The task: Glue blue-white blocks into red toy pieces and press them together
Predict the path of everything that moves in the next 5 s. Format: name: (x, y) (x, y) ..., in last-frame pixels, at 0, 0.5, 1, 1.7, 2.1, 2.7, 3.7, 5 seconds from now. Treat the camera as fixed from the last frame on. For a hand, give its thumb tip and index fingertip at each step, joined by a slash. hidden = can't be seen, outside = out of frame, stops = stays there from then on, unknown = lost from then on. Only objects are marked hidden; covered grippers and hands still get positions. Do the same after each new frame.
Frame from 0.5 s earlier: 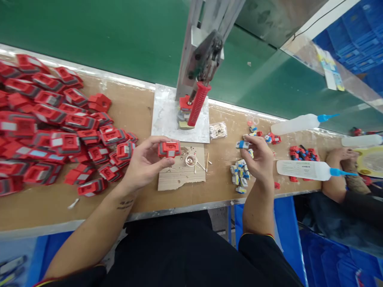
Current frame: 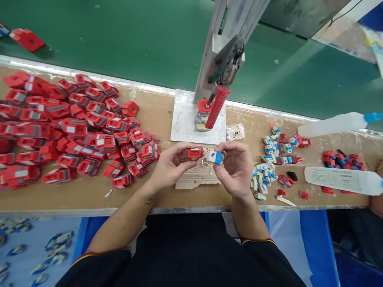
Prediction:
red toy piece: (193, 153) (188, 148) (188, 146) (201, 174) (211, 188) (213, 192) (155, 110) (147, 110)
blue-white block: (214, 157) (205, 158) (198, 158) (207, 192) (214, 205) (214, 208) hidden hidden
assembled red and blue-white toy: (203, 110) (203, 110) (203, 110) (203, 110) (203, 110) (203, 110) (203, 110) (189, 107)
left hand: (199, 164)/(197, 149) (197, 162)/(192, 144) (200, 169)/(197, 150) (204, 196)/(211, 181) (212, 216)/(220, 181) (213, 219)/(223, 184) (162, 117)/(154, 107) (188, 111)/(187, 100)
right hand: (213, 164)/(221, 150) (199, 162)/(207, 151) (191, 165)/(202, 155) (203, 211)/(198, 158) (211, 227)/(210, 175) (210, 230)/(215, 179) (208, 148)/(213, 126) unknown

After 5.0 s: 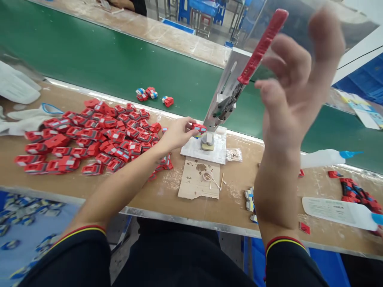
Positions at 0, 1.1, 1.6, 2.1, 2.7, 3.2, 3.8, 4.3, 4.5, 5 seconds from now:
red toy piece: (165, 130) (165, 130) (165, 130) (168, 134) (173, 122) (204, 128) (212, 129) stops
blue-white block: hidden (170, 136) (170, 136) (169, 140) (173, 128) (204, 135) (211, 136) stops
assembled red and blue-white toy: (199, 130) (211, 163) (248, 128) (244, 128) (271, 140) stops
red-handled press lever: (262, 46) (257, 51) (257, 51) (257, 51) (257, 51) (259, 43) (236, 118) (234, 127) (230, 133) (228, 135)
left hand: (198, 133)/(198, 126) (213, 153)/(211, 165) (176, 130)/(169, 122) (164, 140)/(166, 133) (179, 130)/(169, 122) (202, 136)/(199, 129) (208, 137)/(209, 127) (209, 137)/(209, 128) (208, 136)/(209, 128) (212, 139)/(210, 128)
right hand: (260, 85)/(292, 16) (214, 169)/(212, 150) (239, 132)/(246, 126) (242, 133)/(249, 124) (253, 101)/(263, 81) (236, 68)/(244, 48) (222, 114)/(227, 96) (219, 123)/(224, 104) (218, 127)/(222, 110) (233, 130)/(213, 130)

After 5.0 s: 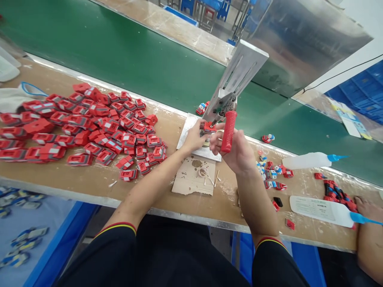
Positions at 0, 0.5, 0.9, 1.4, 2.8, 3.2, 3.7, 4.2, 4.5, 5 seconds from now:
red toy piece: hidden hidden hidden hidden (196, 148) (198, 163) (199, 166) (196, 164) (195, 163) (193, 160)
thin glue swab: (209, 179) (209, 179) (209, 179) (209, 179) (210, 177) (212, 160) (207, 162) (208, 163) (210, 163) (208, 173)
red-handled press lever: (228, 132) (228, 132) (219, 132) (215, 128) stops
left hand: (209, 136)/(208, 125) (209, 137)/(209, 126) (208, 137)/(210, 128) (208, 136)/(209, 122) (200, 154)/(195, 140) (201, 169)/(200, 159) (200, 171)/(200, 161) (198, 169)/(200, 159) (197, 168)/(199, 159) (194, 164)/(197, 156)
right hand: (234, 126)/(213, 126) (225, 136)/(214, 127) (207, 143)/(208, 143) (207, 138)/(208, 135) (210, 169)/(214, 173) (219, 155)/(225, 163) (211, 156)/(218, 163) (213, 160)/(219, 164) (217, 159)/(222, 165) (206, 170)/(208, 174)

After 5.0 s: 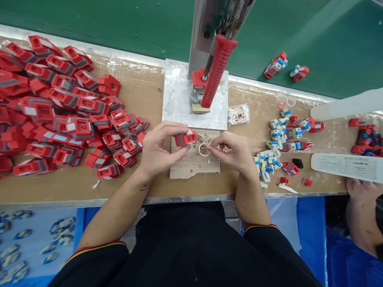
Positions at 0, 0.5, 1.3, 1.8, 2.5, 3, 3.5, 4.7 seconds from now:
red toy piece: (186, 139) (189, 142) (189, 142) (188, 143) (185, 135) (184, 138) (186, 149) (177, 158)
blue-white block: hidden hidden hidden hidden hidden (279, 136) (238, 145) (197, 157)
left hand: (188, 143)/(189, 132) (193, 146)/(196, 137) (191, 146)/(196, 137) (190, 146)/(195, 136) (186, 141)/(181, 124) (190, 145)/(185, 127) (196, 157)/(191, 129) (190, 161)/(187, 139)
right hand: (207, 146)/(211, 151) (218, 143)/(227, 147) (212, 142)/(221, 147) (211, 141)/(219, 148) (249, 144)/(250, 141) (269, 136)/(271, 126) (236, 155)/(232, 136) (193, 163)/(194, 148)

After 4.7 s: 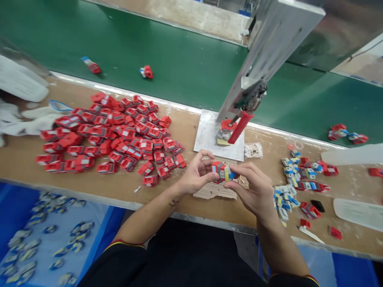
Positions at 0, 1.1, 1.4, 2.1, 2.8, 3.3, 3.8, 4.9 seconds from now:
red toy piece: (227, 125) (227, 125) (227, 125) (227, 125) (229, 123) (218, 137) (236, 170) (244, 186)
blue-white block: (224, 134) (224, 134) (224, 134) (224, 134) (226, 132) (218, 150) (238, 188) (255, 211)
red toy piece: (218, 171) (240, 190) (209, 152) (186, 127) stops
blue-white block: (229, 173) (242, 207) (214, 164) (188, 136) stops
red-handled press lever: (239, 128) (239, 128) (239, 128) (239, 128) (272, 75) outside stops
left hand: (221, 177)/(215, 163) (230, 205)/(240, 180) (206, 164)/(203, 146) (192, 133)/(189, 118) (226, 131)/(229, 122) (223, 139)/(218, 132) (231, 193)/(234, 162) (257, 218)/(267, 192)
right hand: (220, 181)/(223, 169) (227, 215)/(232, 176) (239, 190)/(244, 153) (242, 163)/(242, 150) unknown

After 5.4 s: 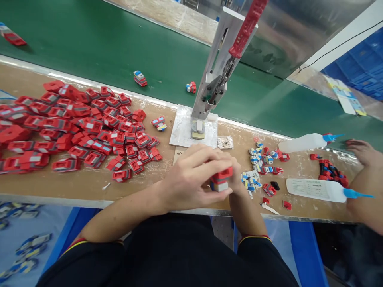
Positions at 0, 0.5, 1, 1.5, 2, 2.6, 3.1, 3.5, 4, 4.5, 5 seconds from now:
red toy piece: (222, 174) (224, 172) (237, 122) (233, 117) (262, 122) stops
blue-white block: (221, 186) (224, 182) (246, 124) (238, 113) hidden hidden hidden (267, 120) stops
red toy piece: (158, 121) (158, 121) (158, 121) (159, 122) (162, 112) (196, 117) (201, 116) (201, 117) stops
blue-white block: (162, 128) (162, 128) (161, 128) (161, 128) (165, 120) (197, 125) (200, 126) stops
red-handled press lever: (248, 28) (248, 28) (248, 28) (248, 28) (248, 28) (267, 3) (262, 52) (234, 104) (227, 113) (217, 121) (208, 124)
left hand: (231, 180)/(233, 172) (234, 180)/(233, 172) (188, 146)/(187, 129) (162, 128)/(158, 125) (173, 125)/(168, 112) (195, 126)/(198, 111) (199, 125)/(201, 113) (200, 125)/(203, 114) stops

